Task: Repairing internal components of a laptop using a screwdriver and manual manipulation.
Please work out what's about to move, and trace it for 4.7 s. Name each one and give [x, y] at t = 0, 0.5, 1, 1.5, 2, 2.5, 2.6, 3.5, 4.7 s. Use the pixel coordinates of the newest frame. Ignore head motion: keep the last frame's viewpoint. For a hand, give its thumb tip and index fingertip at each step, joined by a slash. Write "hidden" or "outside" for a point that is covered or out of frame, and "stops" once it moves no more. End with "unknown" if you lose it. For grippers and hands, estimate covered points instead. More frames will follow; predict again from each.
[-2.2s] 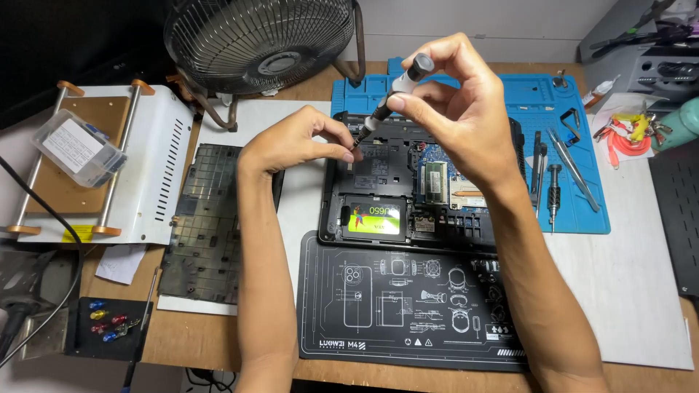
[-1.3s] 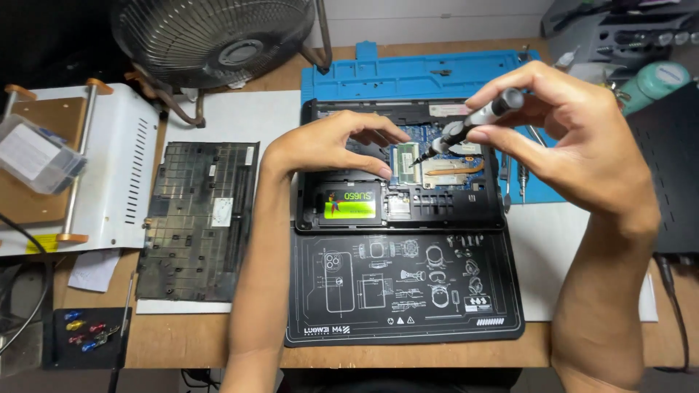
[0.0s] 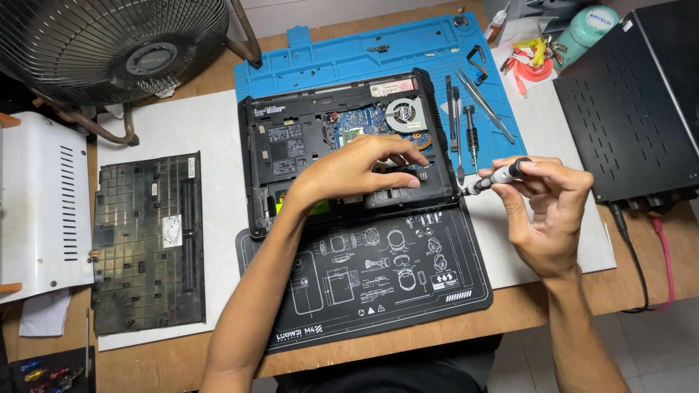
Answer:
black and silver precision screwdriver: [495, 178] [498, 185] [497, 183] [497, 184] [496, 184] [496, 187] [495, 182] [500, 187] [430, 170]
left hand: [418, 186]/[427, 166] [415, 183]/[426, 163] [403, 171]/[414, 153] [390, 165]/[401, 146] [388, 165]/[399, 145] [389, 165]/[400, 146] [389, 166]/[400, 146] [392, 167]/[400, 148] [388, 165]/[399, 141]
right hand: [498, 188]/[532, 171] [481, 197]/[536, 179] [497, 188]/[541, 176] [496, 190]/[550, 174] [494, 193]/[541, 178] [492, 195]/[544, 182] [507, 189]/[537, 173] [497, 195]/[551, 180] [449, 180]/[422, 160]

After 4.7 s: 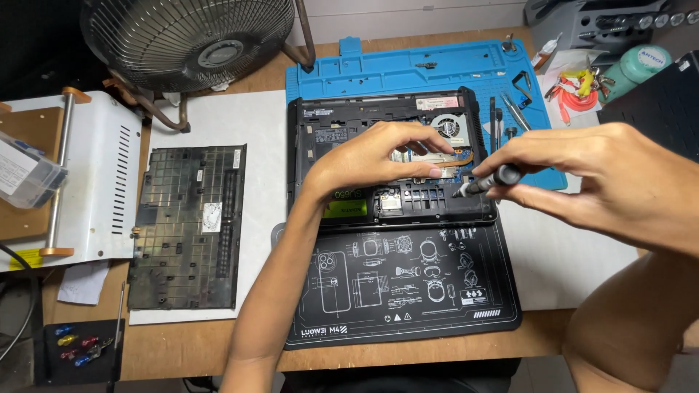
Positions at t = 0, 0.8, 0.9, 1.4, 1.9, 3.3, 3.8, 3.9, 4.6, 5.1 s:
black and silver precision screwdriver: [486, 182] [476, 191] [475, 190] [477, 202] [474, 189] [471, 196] stops
left hand: [441, 174]/[451, 153] [442, 179]/[454, 159] [445, 181]/[459, 160] [456, 217]/[463, 213] [456, 216]/[456, 207] [466, 228]/[461, 200] [465, 227]/[460, 201] [462, 222]/[459, 205] [460, 217]/[450, 202] [458, 212]/[450, 207]
right hand: [506, 194]/[479, 172] [491, 201]/[473, 180] [493, 197]/[474, 175] [488, 213]/[462, 200] [471, 212]/[474, 185] [475, 209]/[493, 196] stops

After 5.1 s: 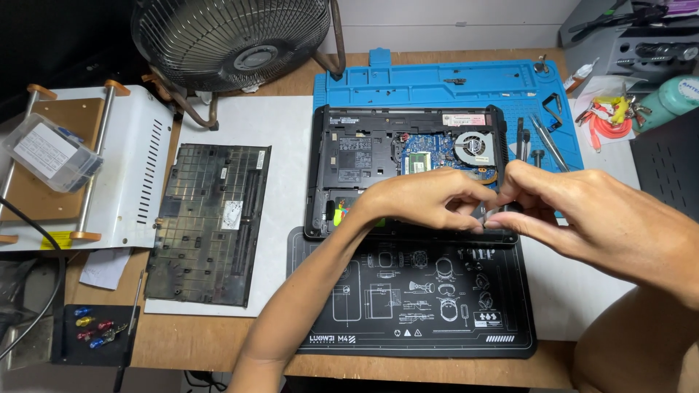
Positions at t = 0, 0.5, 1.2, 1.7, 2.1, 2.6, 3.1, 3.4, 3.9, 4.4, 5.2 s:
black and silver precision screwdriver: [494, 213] [493, 214] [494, 213] [495, 214] [495, 215] [494, 214] [494, 214] [494, 210] [492, 195] [511, 174] [526, 164]
left hand: [483, 231]/[474, 226] [479, 231]/[473, 226] [489, 244]/[471, 216] [492, 244]/[472, 215] [479, 236]/[476, 226] [481, 241]/[471, 221] [480, 243]/[469, 220] [480, 238]/[471, 216] [472, 218]/[467, 207] [461, 226]/[470, 194] [458, 201]/[457, 202]
right hand: [498, 226]/[519, 214] [497, 226]/[514, 213] [498, 227]/[512, 216] [498, 227]/[501, 214] [496, 228]/[513, 214] [496, 226]/[517, 214] [499, 226]/[516, 211] [500, 220]/[508, 200] [494, 221]/[491, 189] [513, 192]/[517, 166] [521, 177]/[532, 154]

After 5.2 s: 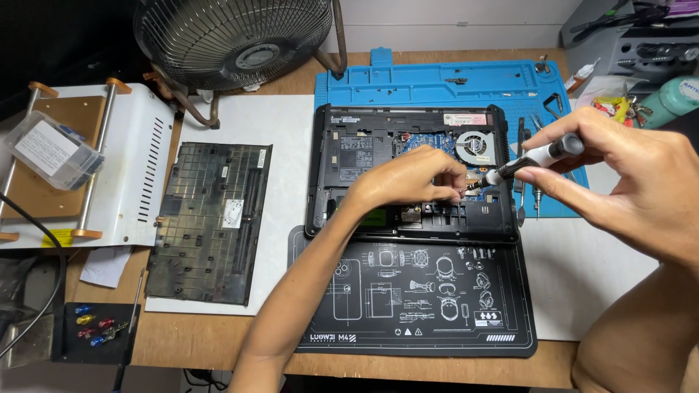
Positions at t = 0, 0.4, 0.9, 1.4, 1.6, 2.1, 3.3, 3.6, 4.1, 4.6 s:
black and silver precision screwdriver: [526, 164] [529, 162] [533, 162] [528, 164] [527, 164] [531, 162] [525, 162] [505, 155] [409, 93] [311, 61]
left hand: [458, 201]/[457, 202] [466, 201]/[458, 201] [470, 198]/[461, 199] [474, 207]/[482, 182] [475, 207]/[482, 183] [405, 147]/[433, 154] [374, 133]/[396, 131] [377, 112]/[389, 109] [327, 69]/[335, 67] [310, 72]/[324, 57]
right hand: [522, 176]/[533, 154] [526, 175]/[535, 149] [528, 175]/[541, 144] [523, 177]/[534, 149] [521, 178]/[534, 150] [526, 176]/[536, 149] [521, 176]/[531, 153] [503, 172]/[509, 149] [406, 94]/[441, 52] [312, 52]/[320, 21]

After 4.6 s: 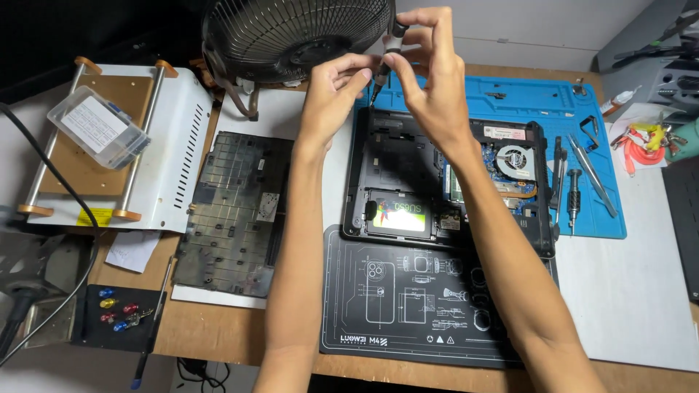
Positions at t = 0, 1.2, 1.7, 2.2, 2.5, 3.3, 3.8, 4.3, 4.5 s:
left hand: [369, 72]/[383, 59] [367, 71]/[374, 58] [366, 73]/[373, 59] [364, 72]/[372, 61] [365, 75]/[371, 62] [384, 82]/[379, 72] [378, 73]/[380, 74] [394, 84]/[382, 66] [376, 76]/[382, 74]
right hand: [386, 52]/[404, 23] [380, 52]/[391, 21] [377, 54]/[387, 24] [375, 54]/[387, 25] [375, 56]/[386, 29] [386, 47]/[389, 36] [382, 53]/[380, 33] [377, 51]/[392, 45] [382, 50]/[386, 41]

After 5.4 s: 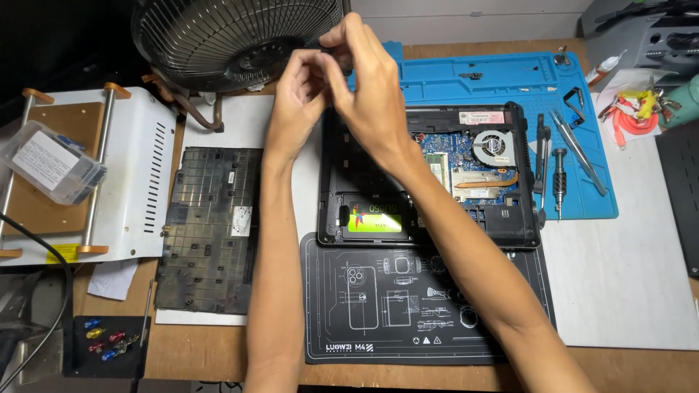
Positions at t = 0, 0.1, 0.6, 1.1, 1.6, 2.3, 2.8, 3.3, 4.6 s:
black and silver precision screwdriver: [330, 74] [329, 73] [330, 65] [327, 69] [332, 74] [332, 77] [332, 69] [341, 67] [344, 185]
left hand: [339, 79]/[326, 62] [338, 81]/[321, 67] [336, 78]/[324, 70] [329, 75]/[325, 71] [328, 81]/[332, 70] [334, 91]/[342, 64] [334, 90]/[342, 77] [343, 91]/[340, 88] [315, 81]/[277, 125]
right hand: [326, 55]/[330, 52] [316, 60]/[325, 55] [319, 53]/[332, 51] [318, 54]/[331, 49] [318, 55]/[336, 52] [314, 55]/[338, 54] [311, 69]/[331, 54] [321, 82]/[339, 64] [335, 198]/[334, 177]

